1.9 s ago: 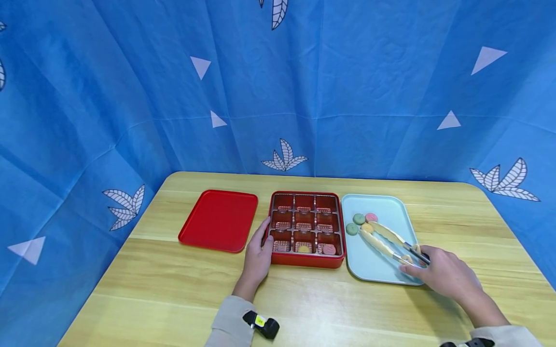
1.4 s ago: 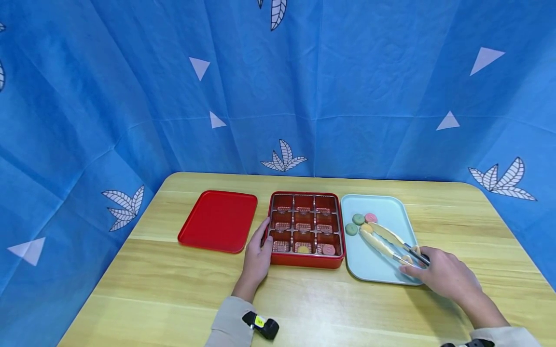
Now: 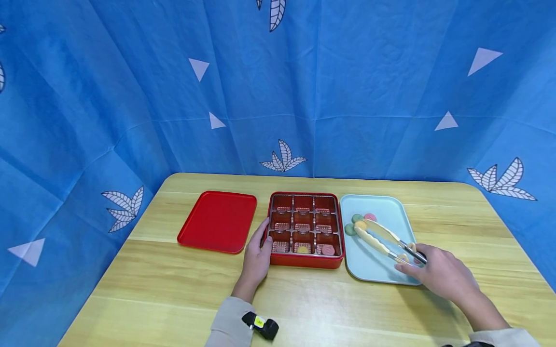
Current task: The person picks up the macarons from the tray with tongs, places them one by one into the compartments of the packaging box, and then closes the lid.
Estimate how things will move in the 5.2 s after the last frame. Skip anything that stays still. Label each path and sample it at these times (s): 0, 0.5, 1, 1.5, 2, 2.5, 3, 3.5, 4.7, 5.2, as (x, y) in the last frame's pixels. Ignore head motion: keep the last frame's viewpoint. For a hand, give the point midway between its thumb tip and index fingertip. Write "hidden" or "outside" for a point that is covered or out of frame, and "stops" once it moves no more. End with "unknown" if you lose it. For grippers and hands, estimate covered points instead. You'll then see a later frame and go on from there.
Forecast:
cream-tipped tongs: (389, 242) (386, 239) (385, 238) (382, 237) (380, 237) (377, 236) (375, 236) (373, 236) (361, 232) (361, 233)
yellow macaron: (361, 226) (357, 223) (354, 222) (351, 221) (349, 221) (347, 220) (345, 220) (343, 219) (331, 218) (332, 219)
right hand: (402, 262) (399, 260) (396, 259) (394, 258) (393, 260) (390, 259) (388, 258) (385, 257) (373, 250) (374, 251)

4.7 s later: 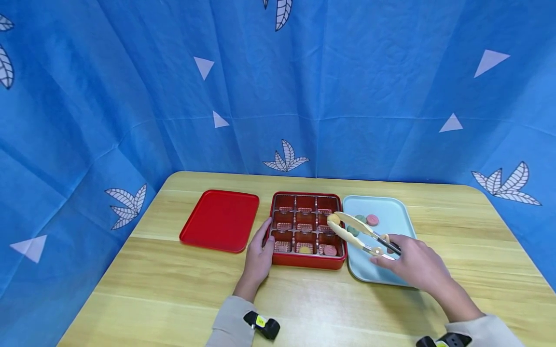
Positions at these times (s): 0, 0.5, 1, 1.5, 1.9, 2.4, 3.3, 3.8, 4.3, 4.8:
cream-tipped tongs: (364, 234) (364, 235) (364, 234) (363, 235) (366, 234) (373, 234) (384, 240) stops
yellow macaron: (334, 220) (334, 220) (333, 220) (325, 229) stops
right hand: (376, 253) (376, 253) (376, 253) (375, 252) (378, 252) (385, 252) (398, 264) stops

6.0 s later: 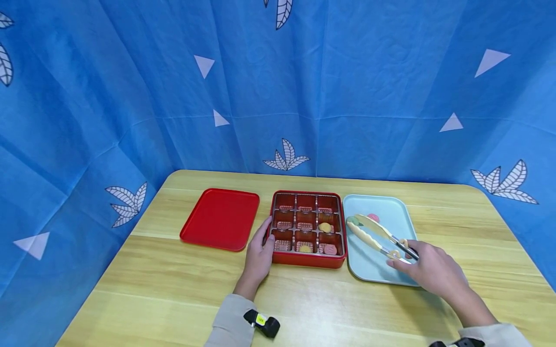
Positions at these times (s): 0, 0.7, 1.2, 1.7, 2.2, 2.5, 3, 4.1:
cream-tipped tongs: (382, 237) (381, 234) (378, 233) (372, 232) (367, 231) (363, 231) (357, 232) (345, 232)
green macaron: (352, 220) (351, 215) (348, 214) (342, 214) (337, 214) (333, 215) (327, 216) (316, 218)
right hand: (394, 255) (391, 254) (389, 253) (383, 249) (377, 246) (374, 248) (368, 248) (357, 246)

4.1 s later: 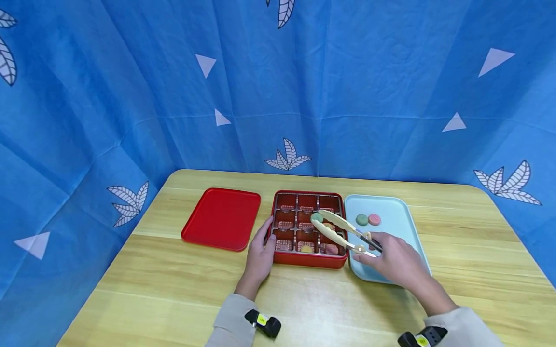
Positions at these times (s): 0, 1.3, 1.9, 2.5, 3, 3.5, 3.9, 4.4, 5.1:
cream-tipped tongs: (347, 232) (335, 223) (335, 223) (337, 222) (346, 224) (353, 224) (362, 223) (369, 223) (376, 221)
green macaron: (317, 218) (308, 216) (308, 216) (307, 226) stops
right hand: (359, 247) (353, 237) (354, 238) (354, 238) (362, 234) (366, 232) (375, 240) (383, 234) (388, 237)

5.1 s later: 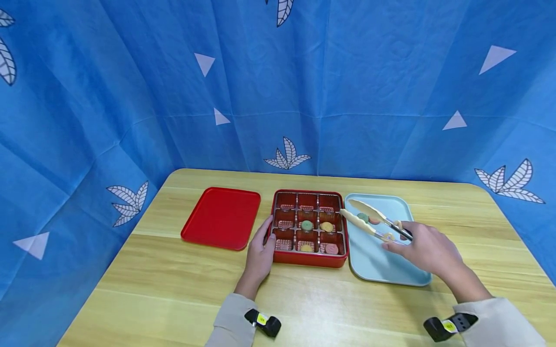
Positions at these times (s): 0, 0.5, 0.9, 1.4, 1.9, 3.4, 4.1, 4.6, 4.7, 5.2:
cream-tipped tongs: (376, 221) (387, 227) (388, 231) (389, 232) (388, 232) (386, 228) (387, 226) (386, 222) (385, 221) (382, 217)
green macaron: (362, 218) (362, 218) (362, 218) (362, 218) (362, 218) (361, 217) (362, 215) (360, 209) (359, 208) (354, 207)
right hand: (389, 236) (398, 246) (401, 250) (404, 249) (402, 248) (400, 242) (402, 242) (400, 242) (399, 240) (396, 232)

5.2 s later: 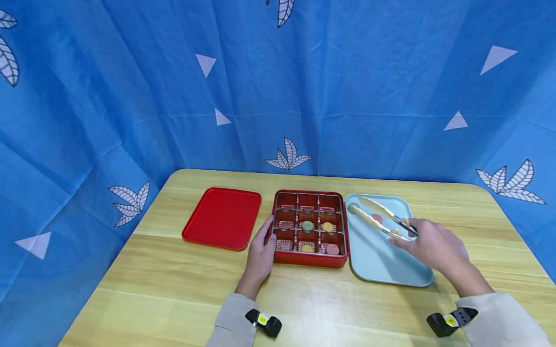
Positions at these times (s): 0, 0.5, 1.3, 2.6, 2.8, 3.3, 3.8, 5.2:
cream-tipped tongs: (383, 218) (386, 221) (381, 217) (381, 217) (381, 215) (381, 212) (374, 210) (357, 213)
green macaron: (354, 208) (354, 208) (354, 208) (356, 205) (356, 204) (354, 198) (347, 197) (330, 202)
right hand: (397, 233) (398, 237) (394, 233) (394, 237) (395, 236) (394, 228) (386, 227) (374, 233)

